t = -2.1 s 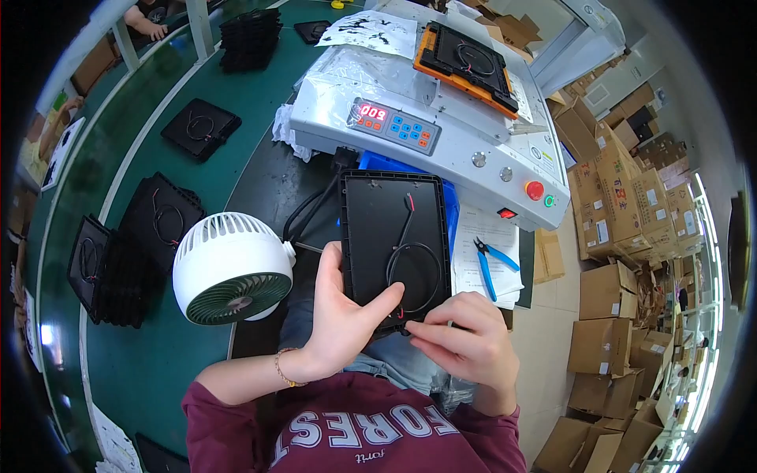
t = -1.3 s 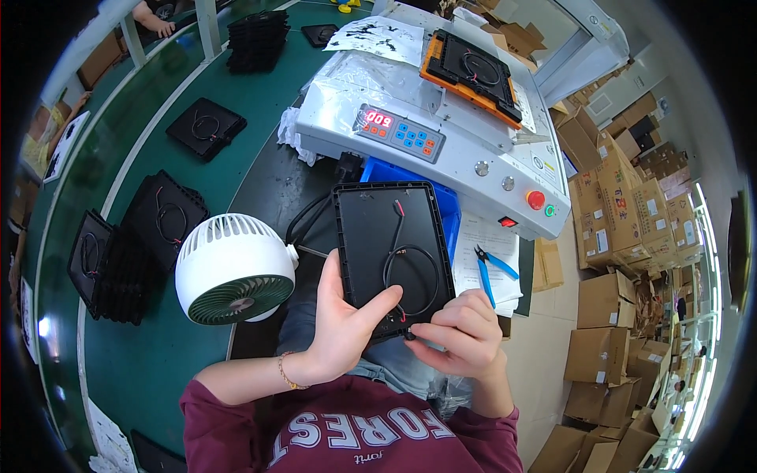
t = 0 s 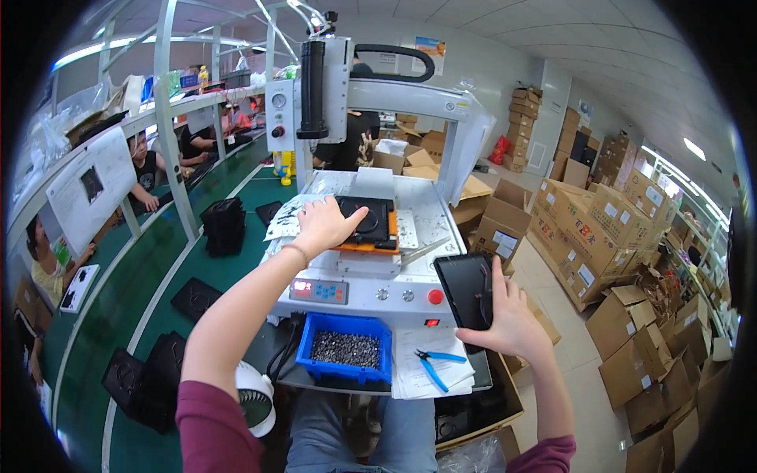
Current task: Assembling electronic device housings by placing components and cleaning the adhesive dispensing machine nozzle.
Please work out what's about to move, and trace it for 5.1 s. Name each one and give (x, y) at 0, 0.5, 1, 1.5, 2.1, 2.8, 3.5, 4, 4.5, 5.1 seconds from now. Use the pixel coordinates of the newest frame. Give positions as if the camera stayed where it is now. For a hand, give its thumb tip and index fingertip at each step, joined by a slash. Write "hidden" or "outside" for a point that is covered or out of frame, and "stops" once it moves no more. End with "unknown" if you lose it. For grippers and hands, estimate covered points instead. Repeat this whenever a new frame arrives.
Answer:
black plastic housing with coiled cable: (468, 290) (484, 297) (377, 216) (370, 220) (361, 220) (361, 218) (362, 211) stops
black plastic housing with coiled cable: (361, 220) (372, 218) (281, 214) (245, 258) (263, 269) (267, 290) (344, 339) (380, 369) (388, 409) (385, 421)
left hand: (365, 214)/(328, 207) (398, 227)/(350, 194) (302, 229)/(258, 183) (272, 279)/(232, 221) (287, 303)/(247, 234) (287, 321)/(249, 250) (354, 380)/(314, 297) (397, 402)/(346, 342) (342, 399)/(395, 396) (360, 415)/(414, 421)
right hand: (461, 333)/(503, 260) (475, 332)/(512, 269) (353, 230)/(400, 192) (344, 226)/(382, 194) (409, 233)/(409, 221) (362, 202)/(364, 195) (452, 319)/(464, 300) (410, 380)/(397, 367) (437, 407)/(425, 405) (413, 417)/(400, 409)

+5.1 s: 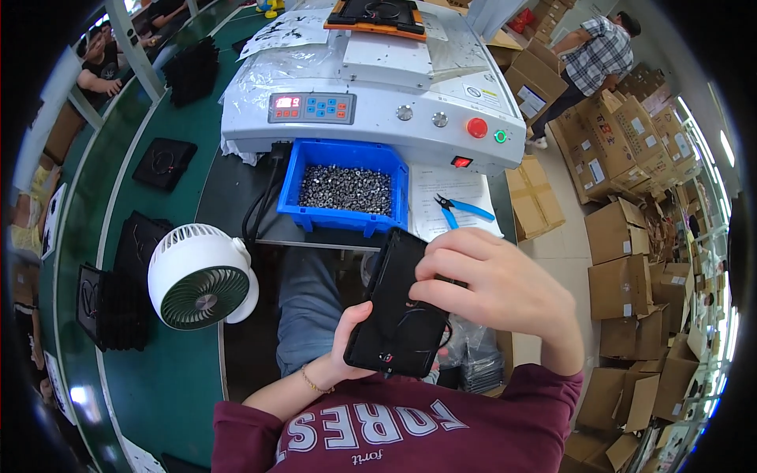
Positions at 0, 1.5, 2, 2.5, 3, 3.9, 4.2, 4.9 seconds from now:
black plastic housing with coiled cable: (405, 305) (330, 255) (337, 256) (327, 261) (322, 268) (168, 374) (145, 422) (176, 425)
right hand: (445, 302)/(428, 289) (386, 320)/(388, 326) (386, 319)/(382, 326) (378, 318)/(377, 324) (376, 324)/(378, 320) (345, 348)/(304, 300) (319, 327)/(303, 305) (343, 290)/(339, 285)

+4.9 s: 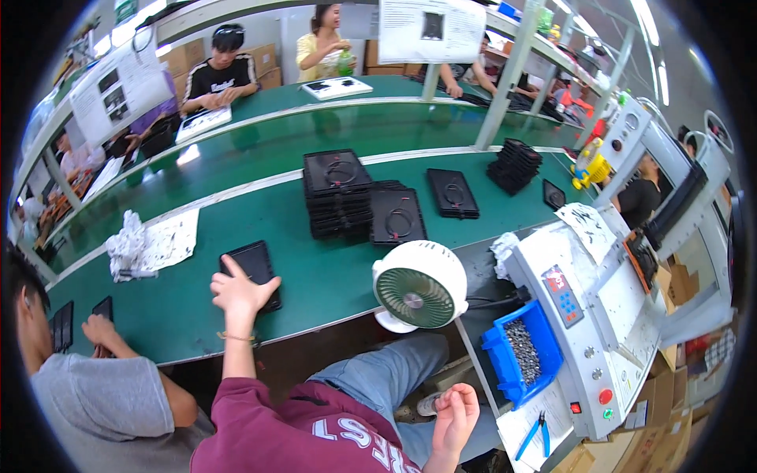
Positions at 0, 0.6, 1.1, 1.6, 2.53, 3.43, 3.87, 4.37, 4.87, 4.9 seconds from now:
black plastic housing with coiled cable: (251, 277) (196, 281) stops
black plastic housing with coiled cable: (453, 192) (453, 192) (455, 197) (477, 160) (523, 327) (527, 300) (462, 192) (415, 218) (400, 209) (400, 209)
small metal nut: hidden hidden hidden (552, 363) (485, 395) hidden hidden hidden hidden hidden
left hand: (267, 276)/(222, 256) (449, 191)/(454, 184) (444, 198)/(429, 195) (450, 155)/(456, 156) (496, 346)/(505, 309) (500, 325)/(503, 289) (353, 121)/(370, 113) (404, 129)/(408, 126) (436, 194)/(426, 194) (438, 197)/(428, 196)
right hand: (456, 392)/(458, 387) (536, 369)/(538, 368) (516, 374)/(521, 374) (551, 365)/(561, 359) (486, 401)/(497, 388) (541, 367)/(567, 349) (494, 215)/(493, 203) (431, 221)/(436, 217) (529, 349)/(528, 347) (526, 357)/(526, 352)

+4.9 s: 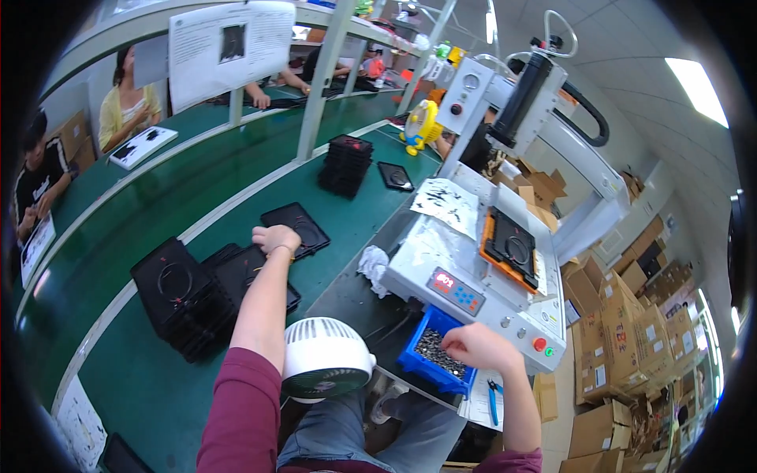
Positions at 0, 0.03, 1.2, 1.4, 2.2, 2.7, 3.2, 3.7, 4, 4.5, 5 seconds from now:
black plastic housing with coiled cable: (512, 246) (512, 246) (512, 246) (512, 246) (512, 246) (512, 246) (512, 246) (512, 242) (514, 245) (492, 190) (443, 217)
black plastic housing with coiled cable: (296, 229) (298, 230) (418, 320) (451, 349) (444, 362) (447, 359) (452, 340) (574, 332) (580, 353) (550, 261) (512, 241)
small metal nut: hidden hidden (505, 403) (516, 430) (446, 418) hidden hidden hidden hidden hidden hidden
left hand: (279, 233)/(268, 236) (282, 235)/(270, 237) (408, 334)/(399, 296) (454, 375)/(436, 334) (450, 382)/(434, 350) (447, 379)/(430, 353) (457, 363)/(449, 332) (522, 229)/(487, 206) (531, 265)/(502, 212) (514, 207)/(465, 145) (456, 240)/(417, 155)
right hand: (451, 351)/(447, 347) (451, 356)/(448, 350) (501, 403)/(503, 394) (508, 433)/(520, 419) (451, 429)/(456, 414) (446, 434)/(453, 415) (442, 403)/(502, 315) (554, 359)/(600, 317) (560, 379)/(604, 345) (531, 273)/(571, 253) (486, 236)/(532, 232)

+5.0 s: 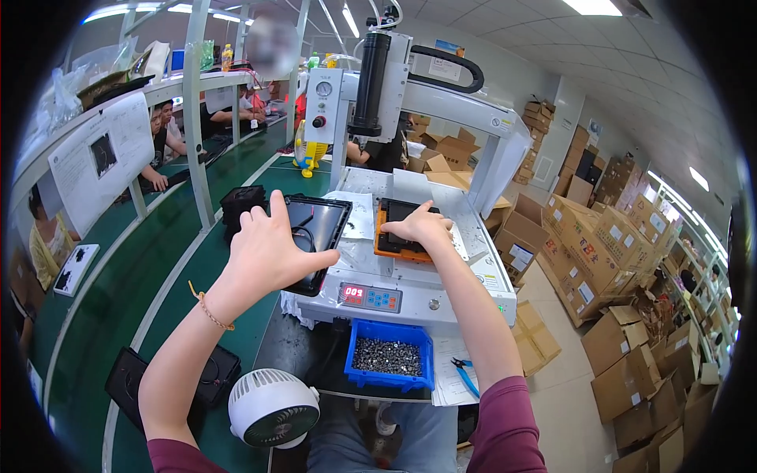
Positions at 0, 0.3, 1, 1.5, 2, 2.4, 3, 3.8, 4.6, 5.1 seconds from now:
black plastic housing with coiled cable: (310, 241) (313, 257) (398, 331) (428, 402) (417, 418) (407, 427) (402, 420) (361, 399) (365, 403) (365, 404)
left hand: (330, 257)/(268, 195) (334, 274)/(274, 209) (404, 364)/(350, 270) (435, 432)/(393, 358) (411, 436)/(371, 388) (360, 418)/(404, 413) (372, 420)/(417, 412) (355, 423)/(375, 374) (352, 424)/(377, 381) (354, 426)/(380, 382)
right hand: (384, 231)/(432, 205) (392, 216)/(441, 198) (494, 327)/(502, 310) (490, 356)/(489, 344) (448, 418)/(435, 405) (456, 413)/(454, 413) (456, 423)/(441, 417) (411, 450)/(409, 442) (399, 448)/(400, 448) (398, 449)/(400, 449)

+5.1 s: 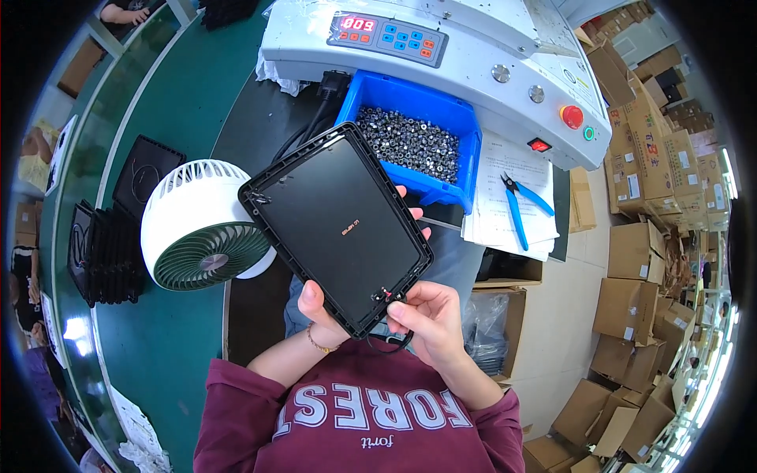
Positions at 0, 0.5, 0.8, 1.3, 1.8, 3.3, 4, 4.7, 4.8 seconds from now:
black plastic housing with coiled cable: (337, 228) (330, 232) (332, 235) (235, 266) (187, 372) (194, 431) (194, 431) hidden hidden
left hand: (307, 277)/(381, 184) (289, 295)/(372, 185) (304, 311)/(377, 186) (154, 411)/(177, 241) (174, 439)/(176, 414) (122, 158)/(115, 145) (64, 117)/(70, 109) (91, 111)/(93, 94) (116, 166)/(131, 117)
right hand: (391, 306)/(395, 305) (390, 315)/(389, 302) (395, 312)/(389, 297) (368, 369)/(335, 294) (331, 279)/(321, 273) (408, 250)/(404, 242) (212, 28)/(219, 28) (278, 25)/(287, 17) (268, 34)/(277, 24)

